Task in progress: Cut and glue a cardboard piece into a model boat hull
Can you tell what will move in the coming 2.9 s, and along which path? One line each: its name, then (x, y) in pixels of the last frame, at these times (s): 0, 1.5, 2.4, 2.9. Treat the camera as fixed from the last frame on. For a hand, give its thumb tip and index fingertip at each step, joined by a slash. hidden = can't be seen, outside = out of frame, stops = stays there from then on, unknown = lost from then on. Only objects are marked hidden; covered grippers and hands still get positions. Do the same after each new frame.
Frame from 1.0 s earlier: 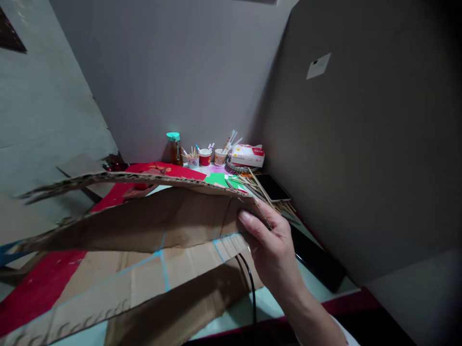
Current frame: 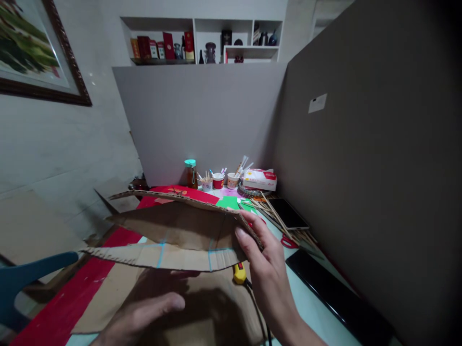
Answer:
brown cardboard boat hull: (177, 233) (184, 278) (213, 292) (206, 279)
left hand: (184, 282)/(185, 274) (162, 288)/(172, 258) (185, 299)/(206, 285) unknown
right hand: (237, 227)/(232, 213) (211, 287)/(196, 286) (210, 297)/(219, 269) (219, 283)/(229, 264)

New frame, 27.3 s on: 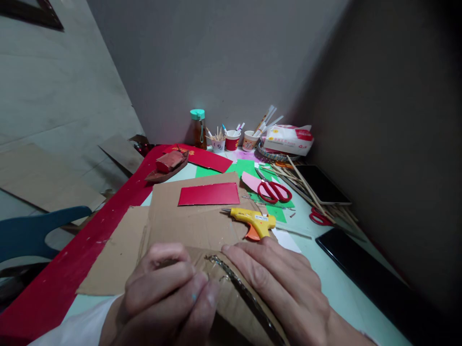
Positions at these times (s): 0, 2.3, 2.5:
brown cardboard boat hull: (227, 293) (228, 275) (228, 275)
right hand: (255, 284)/(232, 253) (253, 273)/(231, 268) (252, 273)/(231, 269)

